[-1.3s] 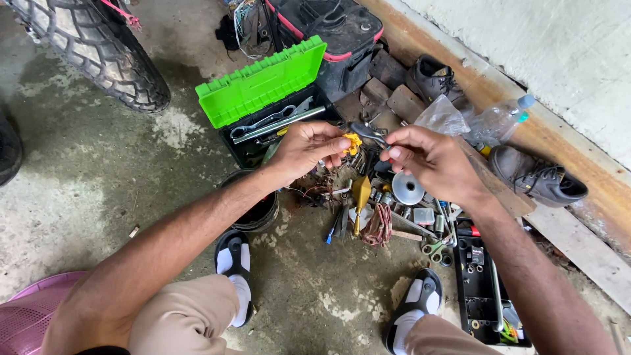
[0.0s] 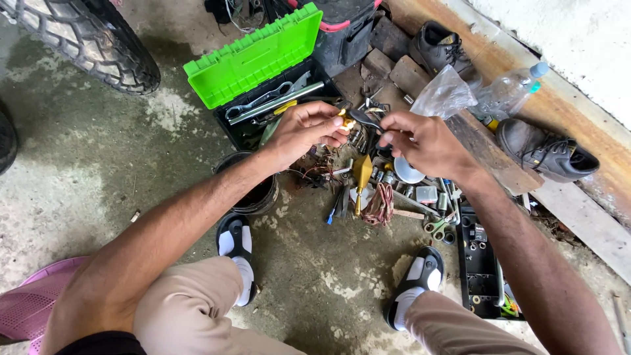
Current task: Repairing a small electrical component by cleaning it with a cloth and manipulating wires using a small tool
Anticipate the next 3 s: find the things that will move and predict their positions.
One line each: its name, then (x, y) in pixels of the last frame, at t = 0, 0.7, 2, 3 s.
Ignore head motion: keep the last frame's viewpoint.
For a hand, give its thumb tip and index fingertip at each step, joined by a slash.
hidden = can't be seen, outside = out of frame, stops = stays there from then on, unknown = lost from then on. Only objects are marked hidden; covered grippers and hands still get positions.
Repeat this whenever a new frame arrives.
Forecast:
right hand: (391, 139)/(381, 137) (405, 138)/(392, 139) (388, 137)/(375, 139) (376, 143)/(368, 143)

